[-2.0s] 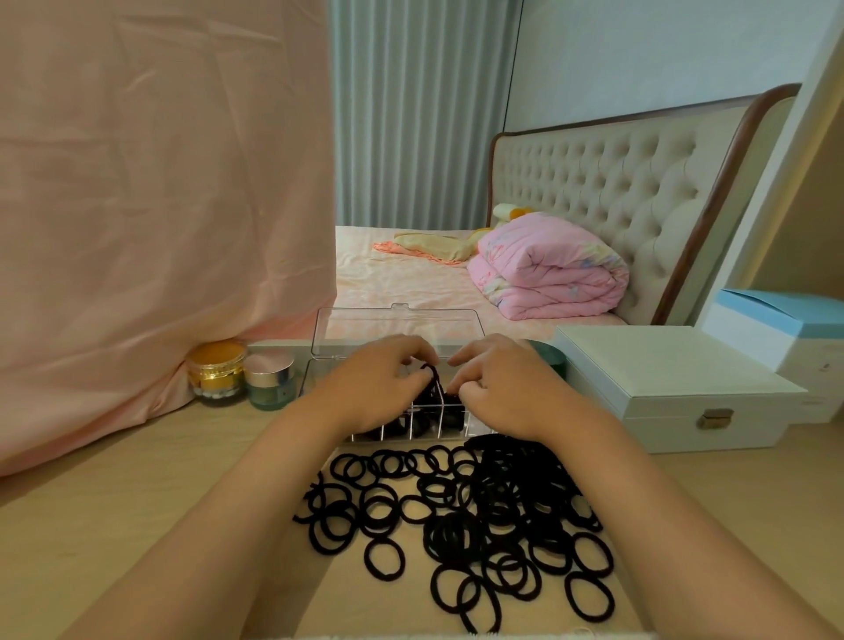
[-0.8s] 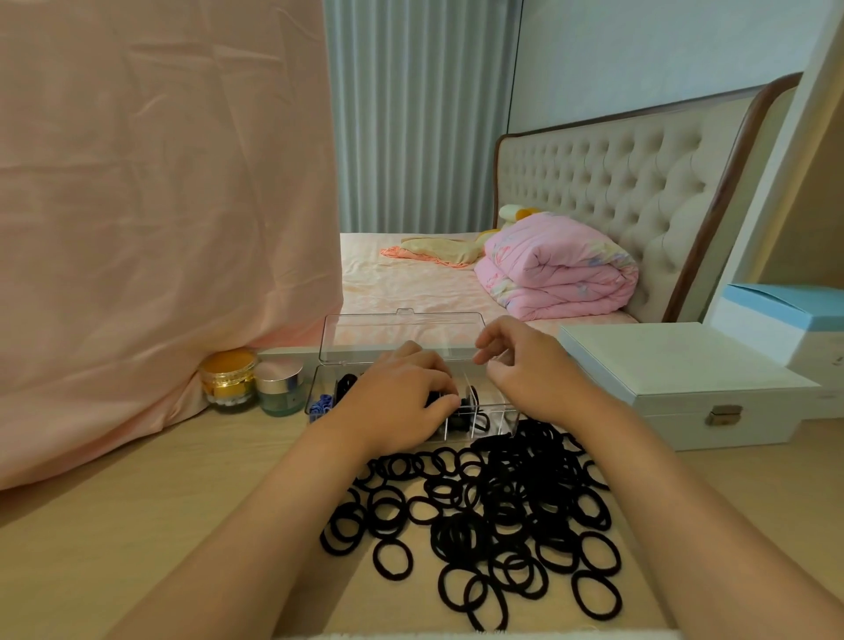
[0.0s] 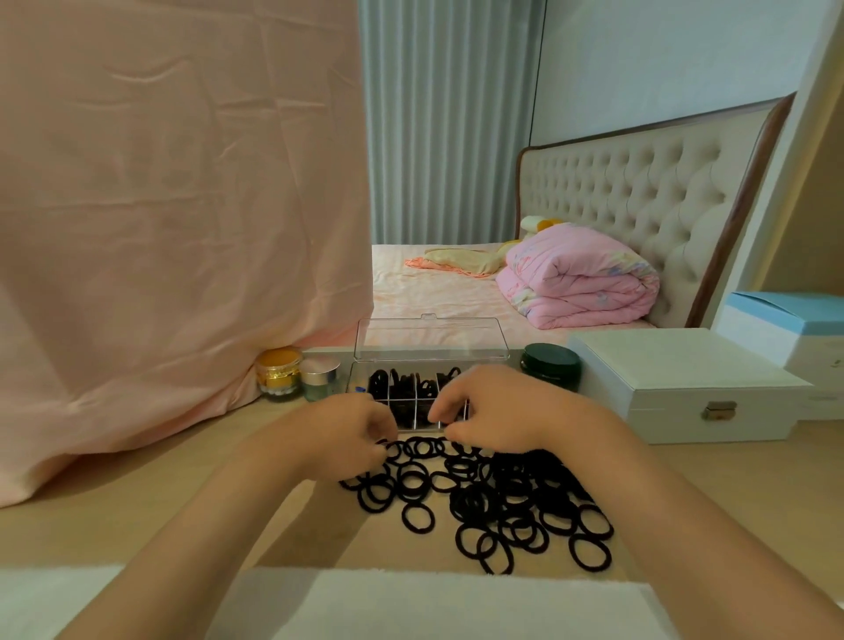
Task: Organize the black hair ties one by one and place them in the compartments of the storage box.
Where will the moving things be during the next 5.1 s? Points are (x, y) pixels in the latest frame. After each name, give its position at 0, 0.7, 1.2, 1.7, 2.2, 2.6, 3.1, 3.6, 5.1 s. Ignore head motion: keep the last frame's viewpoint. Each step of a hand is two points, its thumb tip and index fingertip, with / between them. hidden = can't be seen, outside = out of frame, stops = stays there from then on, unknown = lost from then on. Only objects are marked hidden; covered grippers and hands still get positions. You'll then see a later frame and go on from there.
bunch of black hair ties: hidden (427, 451) (433, 478) (418, 425) (383, 429) (340, 436) (355, 432) (393, 420) (466, 368)
left hand: (386, 444)/(402, 436) (366, 459)/(376, 434) (366, 447)/(361, 455) (408, 429)/(424, 435) (383, 436)/(390, 442) (340, 430)/(342, 439) (353, 428)/(355, 433) (392, 418)/(398, 426) (452, 368)/(454, 356)
right hand: (447, 424)/(423, 415) (418, 469)/(405, 426) (432, 477)/(408, 462) (408, 420)/(410, 404) (396, 434)/(395, 415) (380, 456)/(383, 442) (385, 435)/(386, 451) (392, 412)/(391, 422) (468, 356)/(469, 358)

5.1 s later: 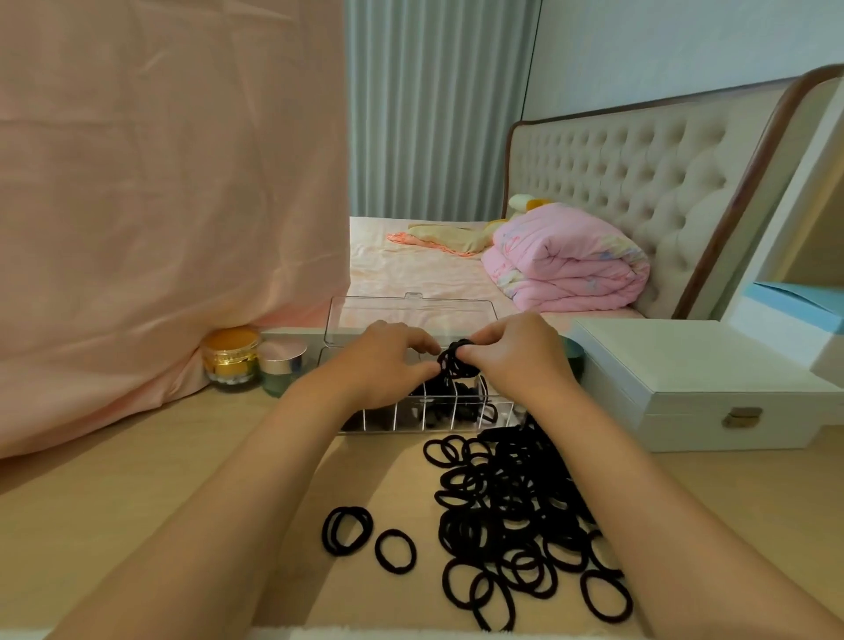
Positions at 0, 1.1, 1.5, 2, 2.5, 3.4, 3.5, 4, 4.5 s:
bunch of black hair ties: (458, 360) (450, 378) (462, 381) (454, 380) (461, 383) stops
bunch of black hair ties: hidden hidden hidden hidden hidden (471, 483) (474, 484) (472, 439) (425, 423)
left hand: (442, 360)/(444, 344) (427, 349)/(442, 340) (463, 370)/(472, 355) (434, 350)/(449, 356) (420, 393)/(424, 396) (442, 507)/(450, 448) (430, 516)/(453, 459) (445, 431)/(466, 413) (409, 422)/(422, 422)
right hand: (460, 346)/(461, 348) (466, 391)/(453, 400) (500, 360)/(468, 372) (465, 397)/(445, 398) (482, 344)/(452, 356) (501, 506)/(438, 452) (511, 498)/(437, 453) (469, 438)/(453, 410) (422, 431)/(405, 413)

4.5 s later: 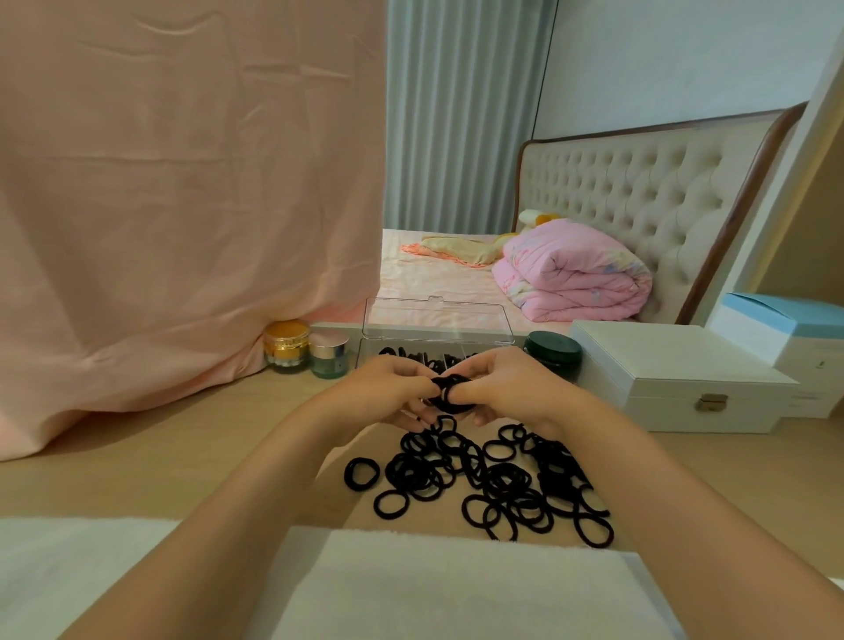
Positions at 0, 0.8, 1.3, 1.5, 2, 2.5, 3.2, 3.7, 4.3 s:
bunch of black hair ties: (450, 393) (465, 403) (458, 385) (455, 395) (464, 371) (511, 343) (495, 358) (497, 373) (493, 375)
left hand: (437, 392)/(447, 394) (414, 443)/(411, 439) (460, 376)/(467, 381) (455, 396)/(460, 384) (462, 372)/(472, 357) (502, 323)/(500, 318) (491, 369)/(491, 370) (501, 375)/(504, 352) (503, 377)/(505, 351)
right hand: (448, 399)/(435, 385) (458, 406)/(439, 397) (454, 390)/(453, 383) (452, 400)/(450, 385) (471, 363)/(466, 335) (512, 338)/(508, 328) (495, 346)/(494, 343) (520, 348)/(501, 343) (518, 368)/(494, 378)

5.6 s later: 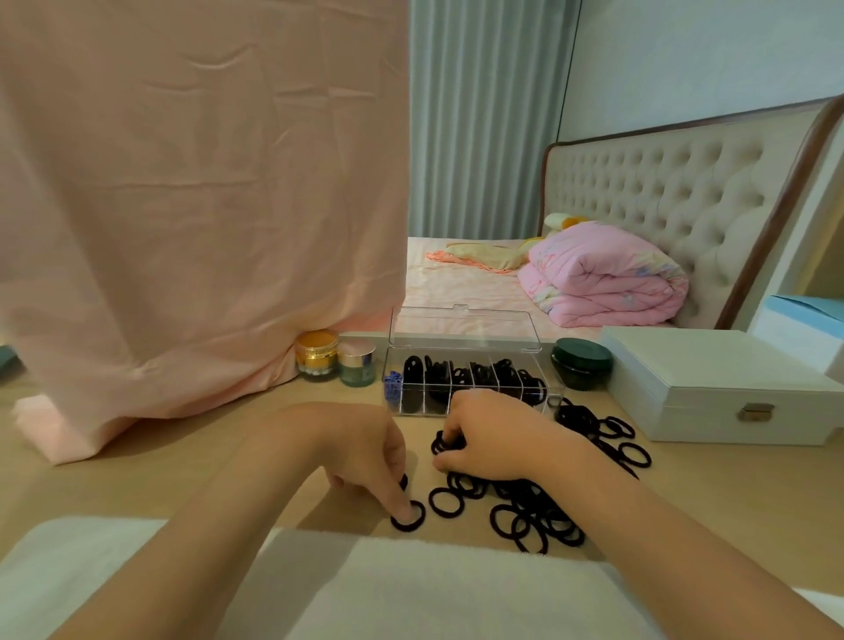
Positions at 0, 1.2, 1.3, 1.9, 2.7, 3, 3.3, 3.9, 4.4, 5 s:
bunch of black hair ties: (447, 445) (473, 445) (471, 447) (520, 416) (512, 461) (478, 420) (477, 422) (502, 405) (550, 356) (559, 353)
left hand: (414, 511)/(398, 486) (419, 495)/(419, 483) (419, 493)/(419, 483) (457, 446)/(465, 436) (459, 445)/(455, 447) (470, 418)/(472, 417) (483, 425)/(480, 419) (486, 413)/(497, 404) (529, 359)/(518, 347) (538, 373)/(542, 360)
right hand: (432, 454)/(448, 447) (473, 450)/(467, 440) (470, 449)/(479, 452) (512, 413)/(512, 412) (498, 465)/(511, 470) (472, 420)/(468, 430) (469, 422)/(470, 428) (489, 405)/(475, 367) (533, 352)/(527, 341) (550, 346)/(552, 342)

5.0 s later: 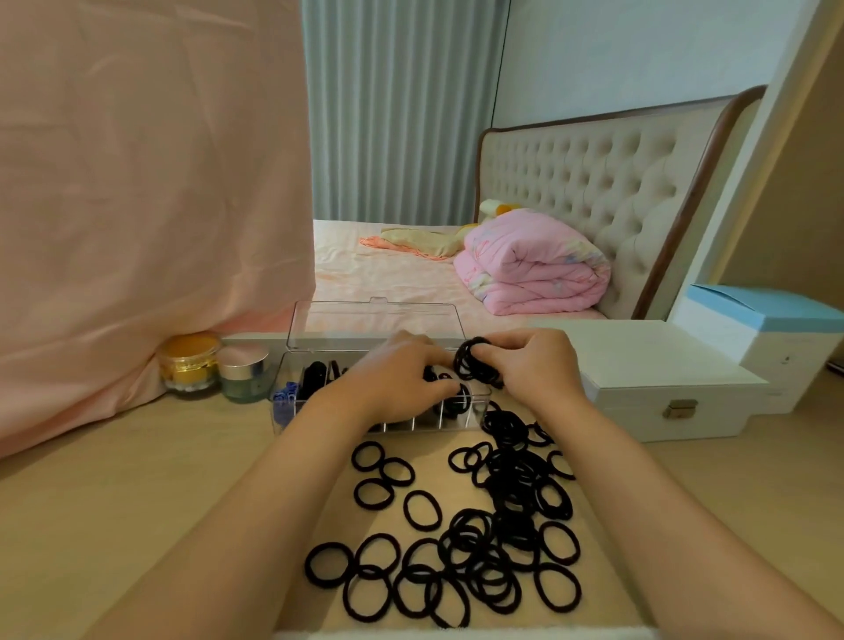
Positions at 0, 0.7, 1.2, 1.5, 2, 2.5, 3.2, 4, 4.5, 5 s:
bunch of black hair ties: (479, 362) (469, 380) (464, 395) stops
bunch of black hair ties: hidden hidden hidden hidden hidden hidden hidden (465, 442) (486, 472) (480, 435)
left hand: (461, 379)/(466, 362) (461, 378)/(473, 349) (463, 393)/(465, 338) (467, 405)/(461, 374) (475, 426)/(474, 354) (489, 402)/(504, 388) (447, 449)/(463, 435) (431, 458)/(448, 431) (426, 473)/(422, 467) (426, 413)/(414, 436)
right hand: (474, 347)/(476, 343) (486, 367)/(471, 384) (491, 378)/(448, 337) (487, 386)/(464, 391) (520, 411)/(492, 379) (554, 424)/(495, 420) (510, 441)/(466, 422) (459, 445)/(464, 454) (489, 467)/(468, 467) (486, 432)/(479, 439)

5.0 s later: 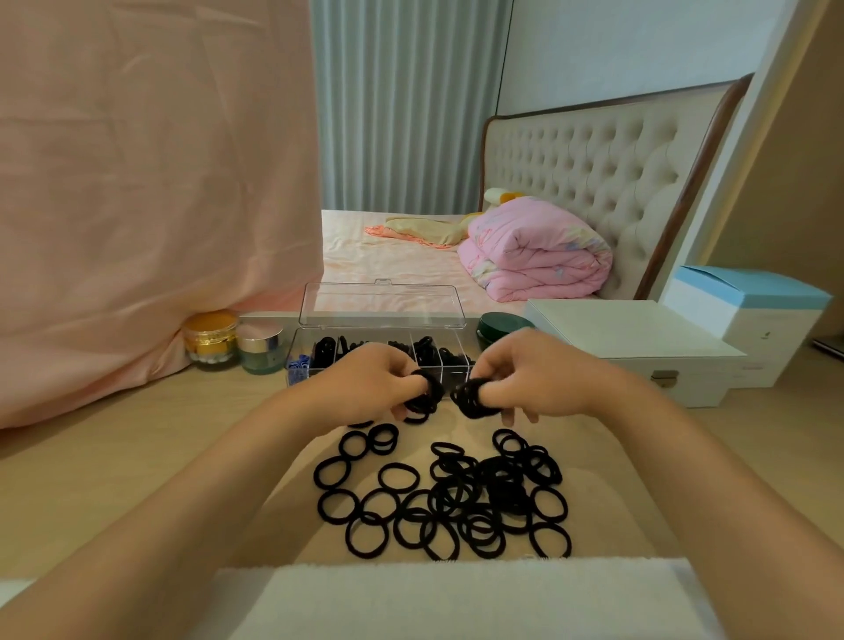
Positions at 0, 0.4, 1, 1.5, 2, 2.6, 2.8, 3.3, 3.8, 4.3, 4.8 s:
bunch of black hair ties: (473, 397) (442, 377) (431, 387) (440, 357) (486, 329) (465, 345) (461, 346) (470, 344) (467, 342) (465, 356) (470, 356)
left hand: (426, 378)/(415, 399) (435, 363)/(442, 381) (432, 391)/(432, 384) (433, 352)/(426, 335) (456, 346)/(460, 338) (453, 346)/(452, 316) (458, 351)/(457, 325) (466, 349)/(469, 337) (456, 343)/(469, 338) (461, 345)/(471, 344) (466, 347)/(463, 305)
right hand: (479, 395)/(473, 400) (446, 376)/(439, 378) (436, 389)/(435, 386) (442, 352)/(436, 344) (485, 325)/(488, 320) (465, 336)/(464, 337) (464, 341)/(460, 345) (479, 345)/(464, 360) (473, 342)/(474, 357) (476, 360)/(474, 378) (481, 347)/(455, 351)

